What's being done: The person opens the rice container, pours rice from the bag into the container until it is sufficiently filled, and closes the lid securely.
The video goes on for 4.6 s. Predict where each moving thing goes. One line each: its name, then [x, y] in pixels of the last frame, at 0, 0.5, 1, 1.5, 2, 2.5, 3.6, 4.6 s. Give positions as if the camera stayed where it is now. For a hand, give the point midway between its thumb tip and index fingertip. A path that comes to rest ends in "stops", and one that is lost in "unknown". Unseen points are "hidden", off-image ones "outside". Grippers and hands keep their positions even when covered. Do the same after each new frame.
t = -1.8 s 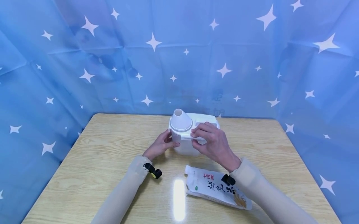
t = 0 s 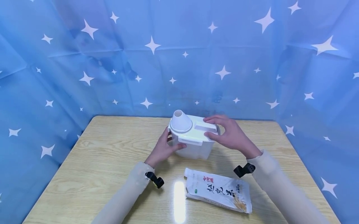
right hand: [209, 128] [208, 134] [212, 135] [211, 139] [204, 143] [201, 145] [205, 148] [206, 148]

